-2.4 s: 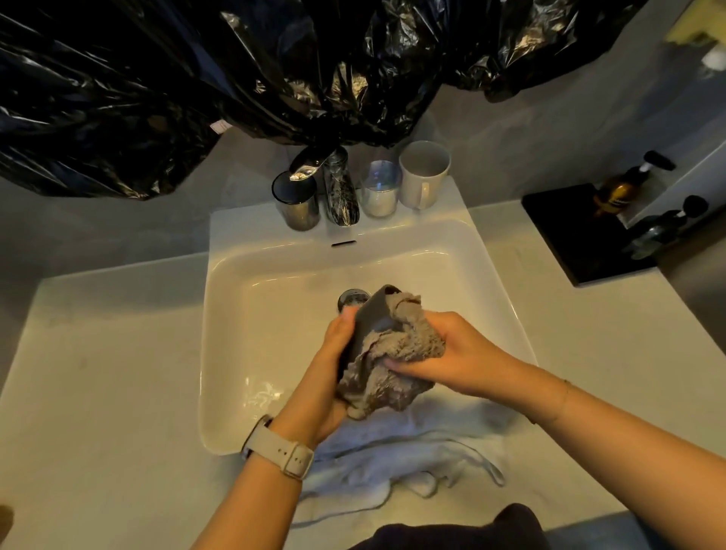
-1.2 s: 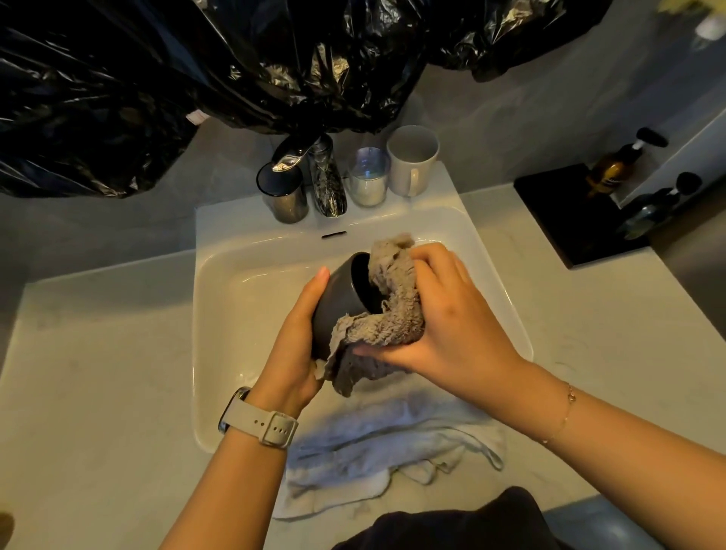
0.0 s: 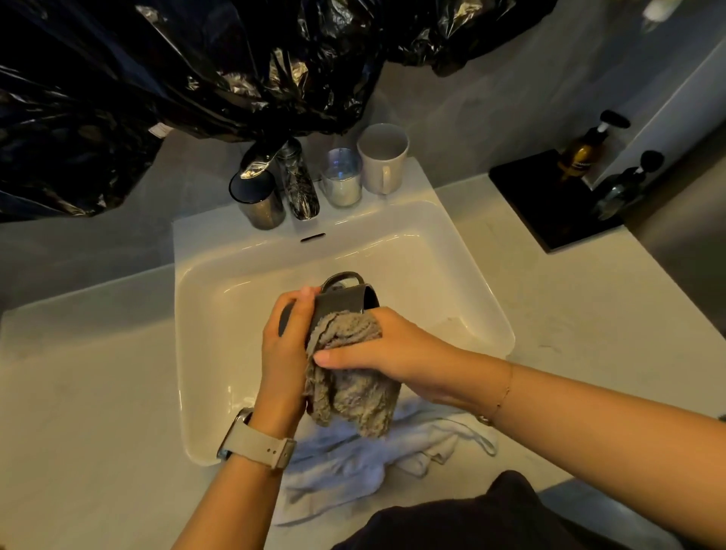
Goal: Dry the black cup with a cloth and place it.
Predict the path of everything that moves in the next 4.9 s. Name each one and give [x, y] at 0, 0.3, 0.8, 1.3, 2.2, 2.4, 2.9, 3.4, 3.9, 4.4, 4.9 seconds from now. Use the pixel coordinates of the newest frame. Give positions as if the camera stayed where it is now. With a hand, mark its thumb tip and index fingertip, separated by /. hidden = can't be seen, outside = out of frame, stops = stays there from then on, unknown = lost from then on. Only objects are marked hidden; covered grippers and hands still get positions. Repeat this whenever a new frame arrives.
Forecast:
black mug: [329, 312] [344, 335] [336, 348] [333, 336] [333, 333] [333, 347] [331, 338] [319, 318] [333, 308] [342, 334] [344, 341]
grey cloth: [349, 374] [352, 383] [345, 389] [335, 373] [367, 316] [349, 310] [375, 339] [371, 375] [390, 335] [384, 323] [383, 328]
left hand: [317, 282]/[328, 297] [335, 296]/[363, 312] [317, 319]/[342, 320] [312, 316]/[341, 319] [320, 303]/[353, 311] [314, 308]/[348, 311] [311, 307]/[332, 307] [302, 305]/[290, 283] [318, 319]/[318, 291] [330, 316]/[327, 304] [323, 314]/[348, 323]
right hand: [319, 361]/[309, 334] [348, 390]/[330, 363] [332, 404]/[328, 384] [314, 394]/[316, 368] [332, 294]/[331, 262] [345, 315]/[354, 257] [352, 339]/[358, 319] [338, 340]/[330, 347] [363, 294]/[350, 301] [355, 290]/[344, 307] [366, 345]/[358, 327]

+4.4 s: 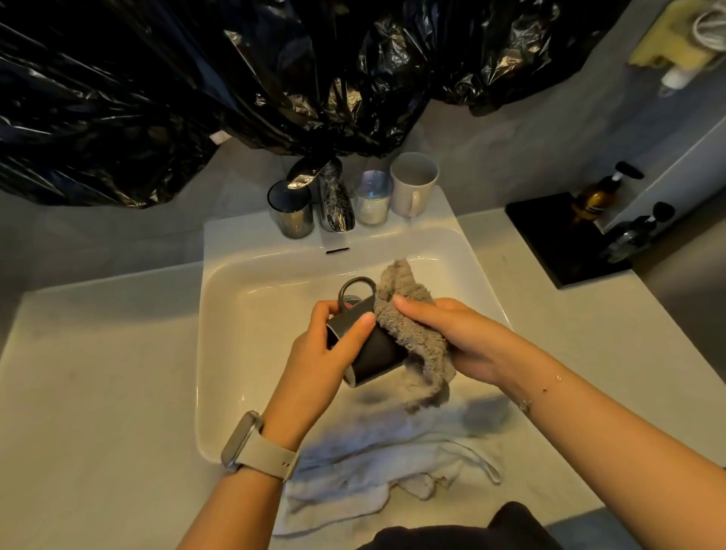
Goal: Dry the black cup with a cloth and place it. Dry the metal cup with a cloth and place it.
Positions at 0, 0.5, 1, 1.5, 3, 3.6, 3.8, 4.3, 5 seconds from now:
black mug: [370, 342] [368, 351] [330, 351] [161, 382] [164, 430] stops
grey cloth: [416, 335] [415, 339] [384, 340] [296, 353] [332, 341] [393, 265] [396, 274] [423, 302] [434, 321]
shiny metal cup: [292, 209] [292, 209] [292, 209] [292, 209] [292, 209] [292, 209] [289, 206] [306, 272] [323, 314]
left hand: [369, 321]/[360, 312] [358, 320]/[375, 333] [286, 298]/[281, 329] [96, 394]/[112, 430] [186, 381]/[176, 366] [309, 227]/[262, 202] [315, 224]/[283, 195] [320, 296]/[307, 245] [336, 332]/[320, 293]
right hand: [393, 300]/[378, 316] [399, 353]/[390, 337] [369, 358]/[353, 340] [281, 339]/[288, 324] [324, 313]/[321, 313] [394, 228]/[384, 235] [399, 243]/[388, 245] [432, 272]/[415, 274] [454, 282]/[447, 280]

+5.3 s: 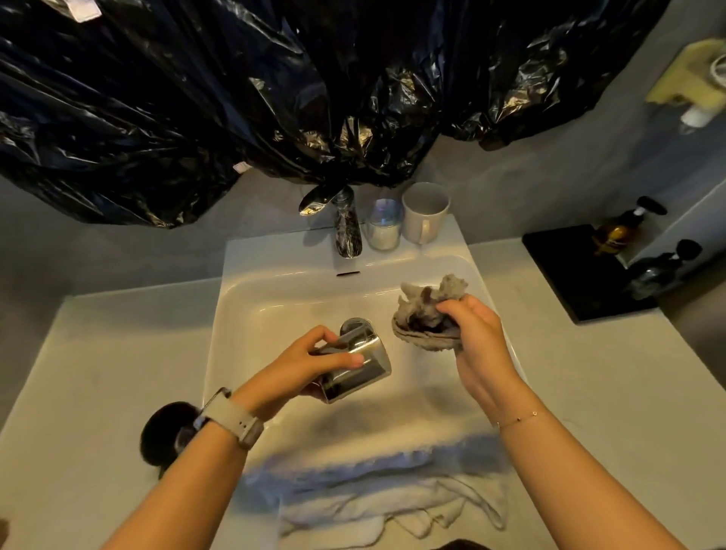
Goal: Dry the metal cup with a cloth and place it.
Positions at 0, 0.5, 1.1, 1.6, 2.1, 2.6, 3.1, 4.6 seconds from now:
grey cloth: [427, 314] [404, 326] [389, 343] [366, 350] [378, 382] [397, 377] [405, 391] [428, 407]
shiny metal cup: [353, 364] [359, 371] [350, 358] [339, 363] [351, 375] [369, 359] [386, 363] [399, 386]
left hand: [366, 359]/[347, 352] [359, 349]/[353, 363] [334, 326]/[346, 344] [331, 323]/[356, 334] [358, 335]/[371, 366] [356, 305]/[384, 346] [366, 327]/[394, 349] [361, 349]/[395, 358]
right hand: [436, 305]/[437, 308] [419, 340]/[424, 321] [385, 314]/[378, 313] [359, 360]/[394, 311] [375, 411]/[356, 383] [368, 380]/[367, 357] [371, 400]/[372, 373] [378, 436]/[369, 408]

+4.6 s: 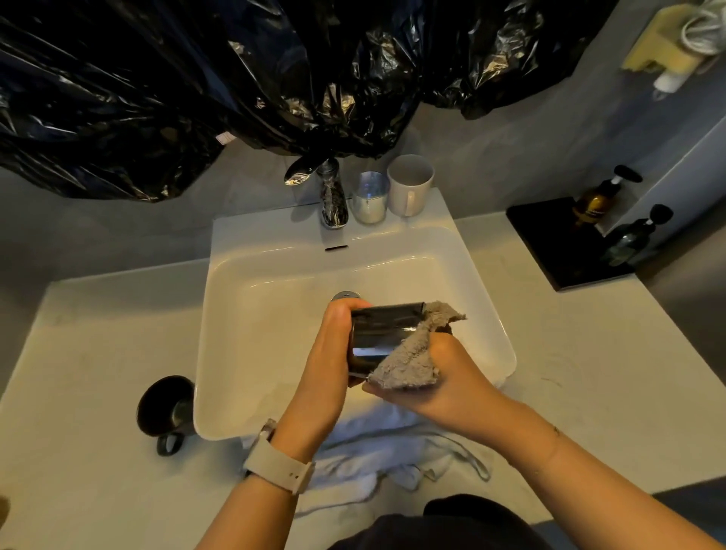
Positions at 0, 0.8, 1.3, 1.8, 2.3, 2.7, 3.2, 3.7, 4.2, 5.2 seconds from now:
grey cloth: [413, 354] [410, 396] [436, 346] [432, 362] [452, 310] [401, 319] [405, 347] [407, 384] [405, 388] [400, 423]
shiny metal cup: [386, 336] [378, 337] [399, 328] [386, 343] [366, 336] [354, 347] [364, 351] [379, 360] [377, 351] [392, 343]
left hand: [349, 302]/[382, 312] [379, 335]/[384, 317] [371, 313]/[383, 320] [343, 309]/[368, 321] [327, 319]/[363, 339] [338, 327]/[368, 346] [340, 320]/[379, 343] [348, 315]/[369, 341] [343, 306]/[367, 329] [375, 314]/[380, 308]
right hand: [366, 383]/[357, 357] [397, 322]/[378, 331] [416, 334]/[402, 329] [410, 360]/[402, 371] [474, 261]/[442, 263] [407, 316]/[381, 321] [372, 349]/[375, 341] [387, 362]/[376, 342] [374, 352]/[365, 335] [382, 348]/[370, 338]

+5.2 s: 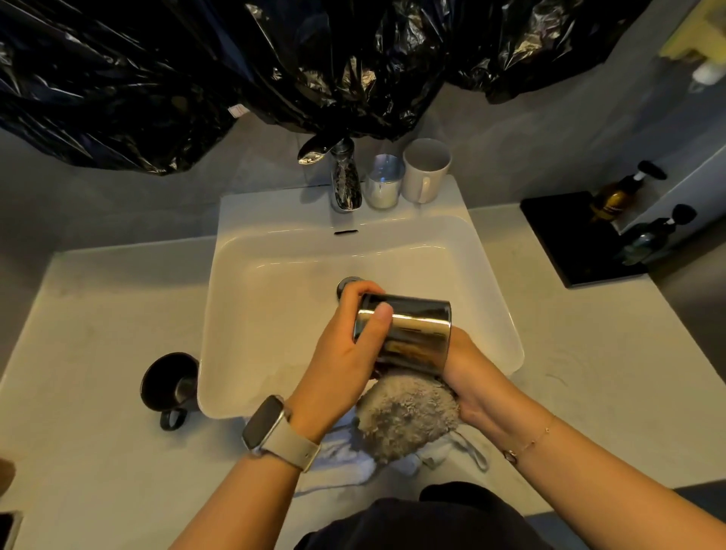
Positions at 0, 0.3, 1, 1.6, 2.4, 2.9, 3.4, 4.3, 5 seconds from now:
grey cloth: [406, 413] [425, 313] [415, 315] [414, 345] [407, 286] [390, 305] [376, 321] [403, 308] [420, 324]
shiny metal cup: [405, 333] [402, 353] [396, 355] [382, 340] [337, 313] [330, 289] [330, 287] [365, 299] [378, 311]
left hand: [390, 303]/[394, 297] [379, 298]/[395, 341] [380, 305]/[386, 356] [347, 302]/[367, 318] [326, 270]/[357, 285] [333, 262]/[342, 278] [324, 256]/[332, 271] [355, 267]/[355, 272] [401, 301]/[382, 285]
right hand: [392, 337]/[379, 326] [391, 339]/[405, 328] [403, 332]/[405, 335] [398, 346]/[394, 328] [403, 310]/[404, 282] unknown

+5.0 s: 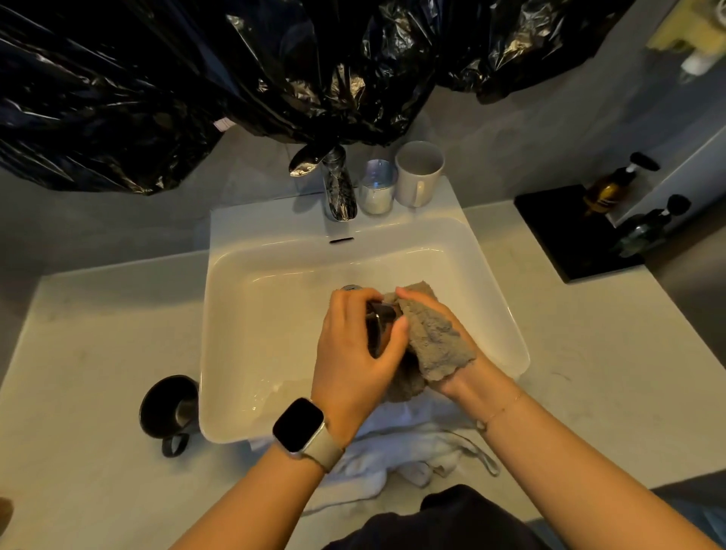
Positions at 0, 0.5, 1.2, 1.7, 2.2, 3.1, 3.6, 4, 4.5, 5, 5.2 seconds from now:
grey cloth: [425, 338] [421, 339] [415, 353] [431, 328] [420, 323] [433, 338] [422, 346] [406, 367] [437, 300] [426, 352] [408, 370]
shiny metal cup: [382, 327] [378, 324] [381, 325] [392, 336] [380, 334] [381, 326] [380, 311] [363, 297] [374, 313] [364, 322] [362, 321]
left hand: [405, 316]/[385, 299] [391, 308]/[382, 301] [399, 309]/[388, 304] [379, 292]/[387, 311] [367, 283]/[386, 309] [354, 290]/[362, 308] [403, 306]/[367, 287] [397, 337]/[360, 264] [400, 350]/[387, 279] [374, 320]/[358, 284] [347, 293]/[353, 297]
right hand: [398, 290]/[377, 303] [393, 291]/[379, 302] [389, 306]/[378, 314] [410, 319]/[413, 299] [395, 314]/[405, 294] [408, 318]/[405, 320] [419, 303]/[406, 314] [405, 305]/[384, 320] [432, 292]/[415, 286] [392, 318]/[390, 323] [381, 329]/[376, 328]

